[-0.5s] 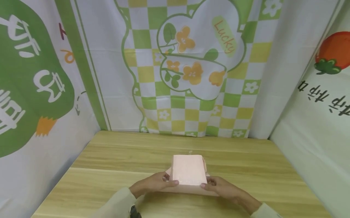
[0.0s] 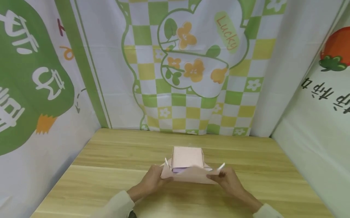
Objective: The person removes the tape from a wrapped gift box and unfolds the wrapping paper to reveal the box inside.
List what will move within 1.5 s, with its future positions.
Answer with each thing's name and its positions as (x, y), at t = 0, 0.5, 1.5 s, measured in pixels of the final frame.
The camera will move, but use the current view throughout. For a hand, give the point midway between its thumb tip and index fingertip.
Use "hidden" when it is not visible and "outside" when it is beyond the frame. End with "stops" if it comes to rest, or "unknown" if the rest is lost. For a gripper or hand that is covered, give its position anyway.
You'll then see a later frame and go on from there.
pink wrapping paper with white inside: (190, 168) (189, 181) (190, 183)
purple gift box: (182, 169) (190, 166) (190, 166)
left hand: (176, 178) (173, 182) (176, 169)
right hand: (209, 176) (209, 182) (205, 170)

